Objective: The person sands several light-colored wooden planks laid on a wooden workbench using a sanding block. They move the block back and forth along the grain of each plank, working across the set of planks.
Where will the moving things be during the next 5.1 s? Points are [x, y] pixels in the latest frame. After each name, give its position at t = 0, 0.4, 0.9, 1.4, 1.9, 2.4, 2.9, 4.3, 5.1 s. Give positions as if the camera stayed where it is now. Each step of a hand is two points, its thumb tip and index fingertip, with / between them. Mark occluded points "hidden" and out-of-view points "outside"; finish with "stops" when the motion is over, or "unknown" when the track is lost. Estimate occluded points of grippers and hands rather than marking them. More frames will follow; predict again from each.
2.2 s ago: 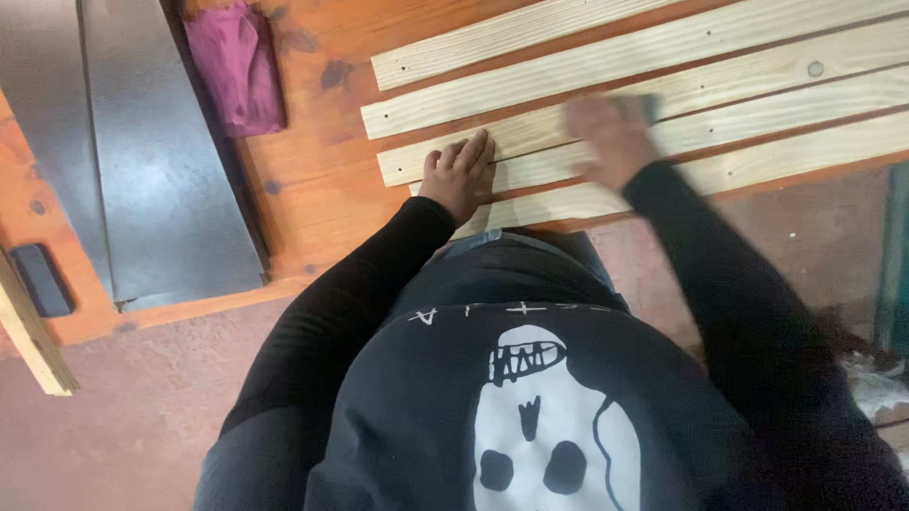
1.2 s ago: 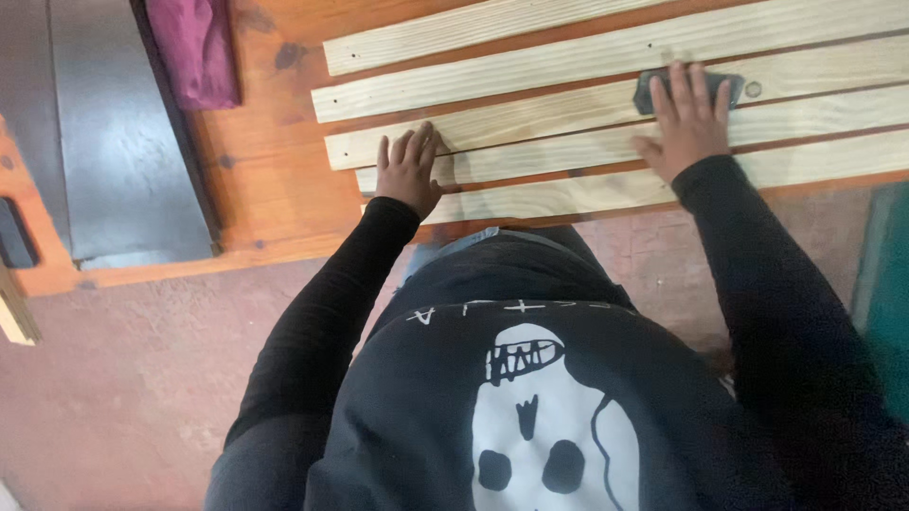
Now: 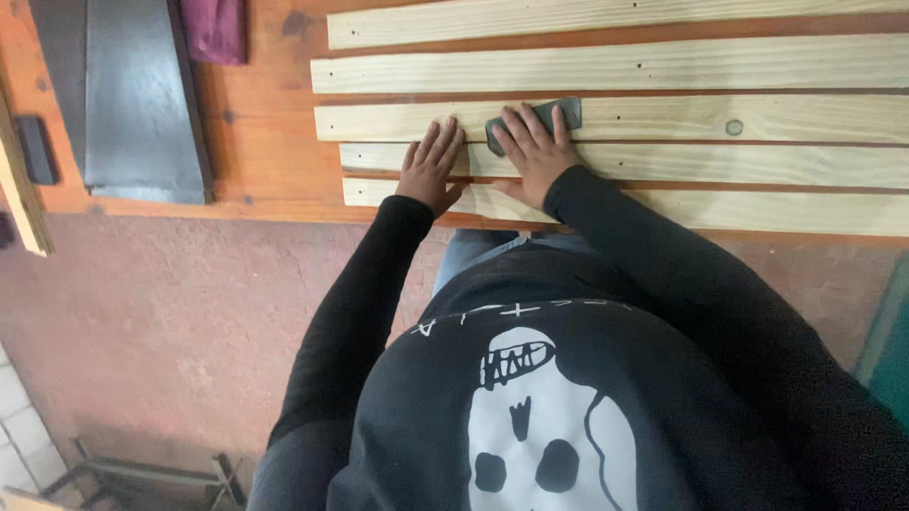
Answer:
dark gray sanding block: [534, 125] [710, 123] [522, 126] [565, 128] [621, 135] [621, 120] [512, 115] [621, 119] [651, 134]
left hand: [462, 189]/[463, 129] [445, 185]/[462, 132] [444, 189]/[463, 139] [439, 181]/[465, 140] [431, 181]/[462, 141] [433, 185]/[462, 140] [439, 184]/[460, 143] [433, 174]/[461, 133] [458, 144]/[453, 131]
right hand: [494, 188]/[493, 129] [640, 156]/[674, 98] [472, 173]/[487, 113] [510, 157]/[530, 106] [568, 145]/[604, 103] [572, 141]/[587, 95] [477, 165]/[470, 116] [582, 187]/[574, 125] [595, 164]/[617, 114]

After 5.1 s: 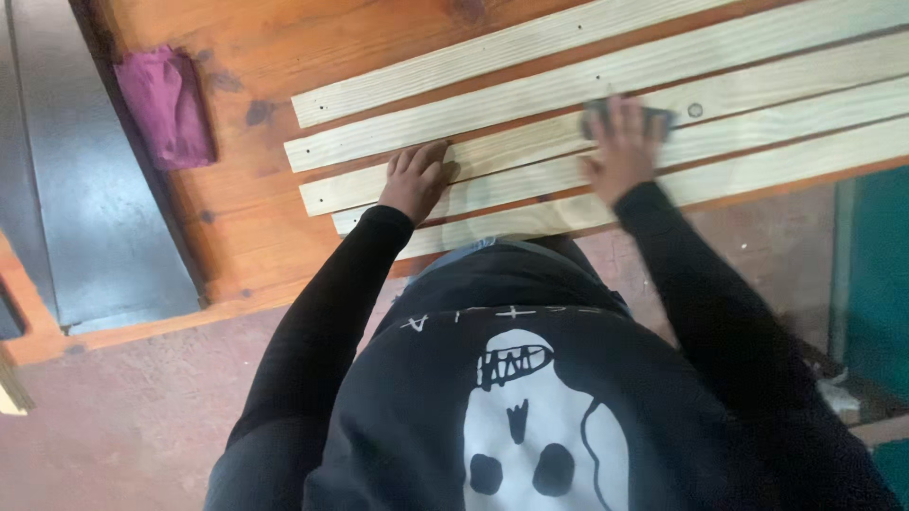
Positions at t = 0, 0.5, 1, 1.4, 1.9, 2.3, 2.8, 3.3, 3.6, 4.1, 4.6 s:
dark gray sanding block: [628, 121] [658, 113] [518, 156] [573, 137] [651, 122] [520, 152] [610, 125] [600, 123] [617, 117] [594, 128] [581, 139]
left hand: [448, 175]/[441, 164] [443, 185]/[449, 169] [446, 186]/[450, 164] [442, 182]/[447, 163] [443, 182]/[451, 163] [445, 187]/[450, 163] [442, 186]/[447, 164] [443, 182]/[445, 161] [443, 182]/[447, 157] [444, 185]/[448, 161] [493, 191]/[494, 137]
right hand: [582, 160]/[590, 111] [617, 143]/[622, 100] [491, 200]/[477, 157] [533, 176]/[535, 122] [614, 146]/[629, 104] [493, 191]/[484, 150] [569, 157]/[577, 109] [565, 158]/[559, 117] [566, 153]/[577, 99] [560, 166]/[552, 127] [549, 197]/[536, 146]

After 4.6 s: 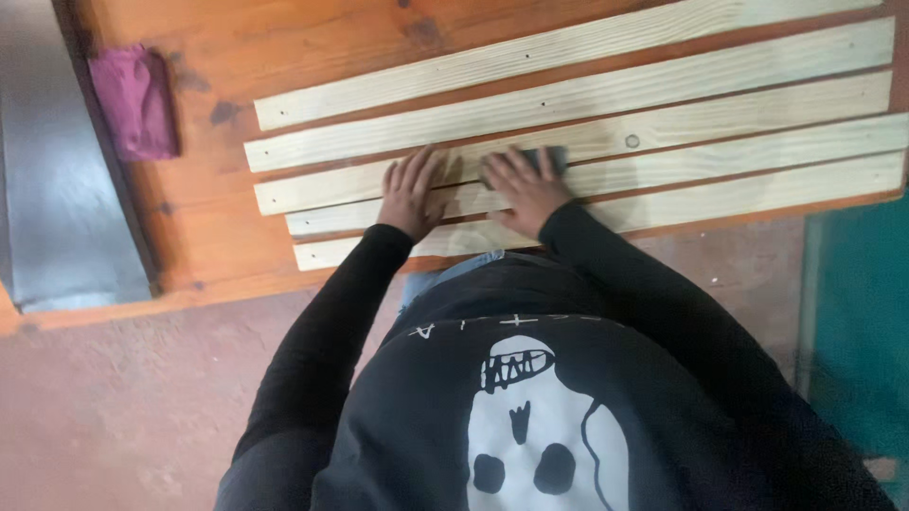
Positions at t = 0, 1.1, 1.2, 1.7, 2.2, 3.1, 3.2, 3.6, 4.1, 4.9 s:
dark gray sanding block: [523, 166] [600, 145] [660, 134] [572, 144] [671, 137] [719, 130] [712, 125] [541, 153] [611, 139] [570, 142]
left hand: [441, 208]/[440, 157] [468, 183]/[472, 158] [465, 183]/[470, 158] [468, 188]/[476, 158] [458, 194]/[470, 163] [466, 178]/[476, 157] [466, 177]/[475, 155] [467, 178]/[477, 156] [463, 175]/[476, 150] [465, 184]/[477, 151]
right hand: [490, 218]/[481, 169] [573, 198]/[558, 155] [626, 185]/[614, 137] [550, 205]/[531, 158] [642, 178]/[627, 134] [672, 152]/[686, 116] [652, 144]/[677, 106] [510, 199]/[501, 157] [572, 175]/[584, 127] [523, 179]/[526, 129]

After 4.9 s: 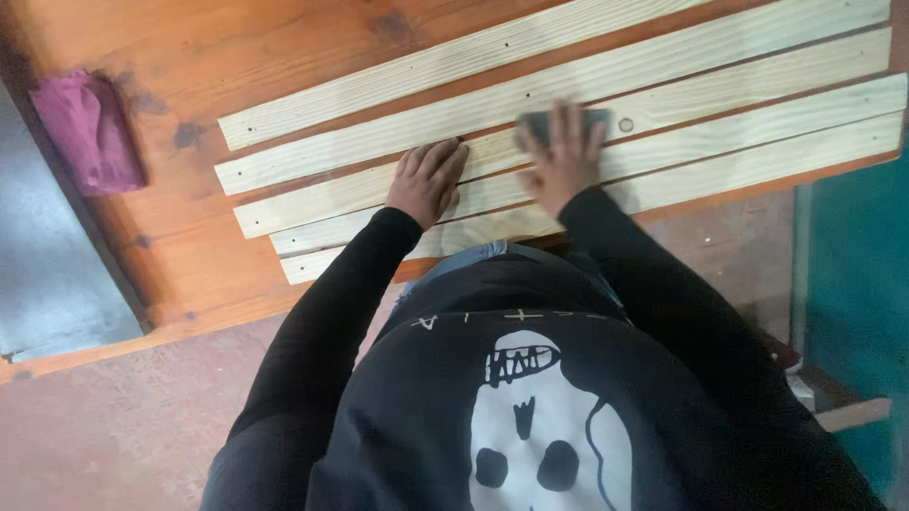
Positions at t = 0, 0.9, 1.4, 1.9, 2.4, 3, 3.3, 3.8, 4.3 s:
dark gray sanding block: [564, 129] [511, 144] [628, 110] [642, 109] [532, 151] [527, 150] [627, 124] [503, 148] [624, 126]
right hand: [517, 172]/[516, 120] [484, 193]/[468, 154] [585, 155]/[583, 108] [612, 145]/[597, 108] [505, 216]/[491, 170] [494, 203]/[486, 159] [593, 165]/[579, 123] [475, 205]/[460, 161] [575, 176]/[574, 125]

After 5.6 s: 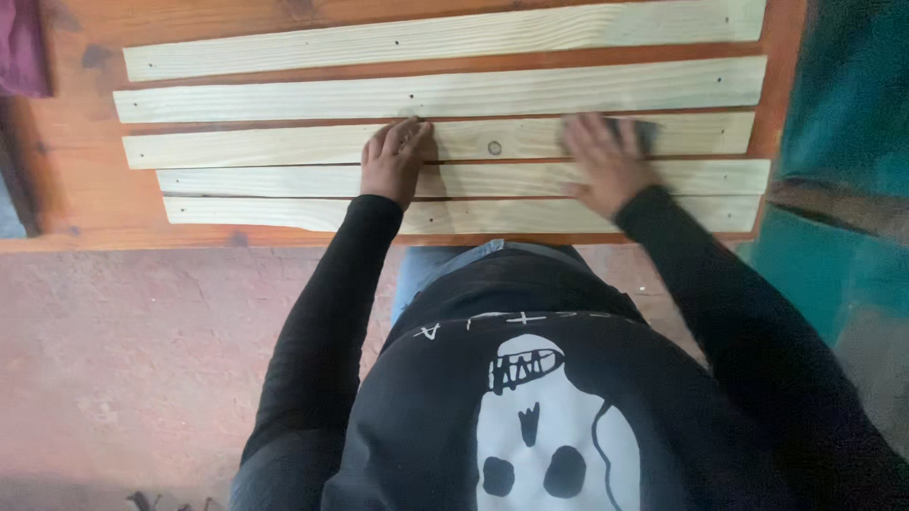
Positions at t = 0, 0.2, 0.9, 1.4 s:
dark gray sanding block: [609, 138] [676, 137] [618, 138] [508, 138]
right hand: [567, 187]/[563, 132] [612, 184]/[625, 125] [573, 188]/[570, 133] [470, 197]/[464, 142]

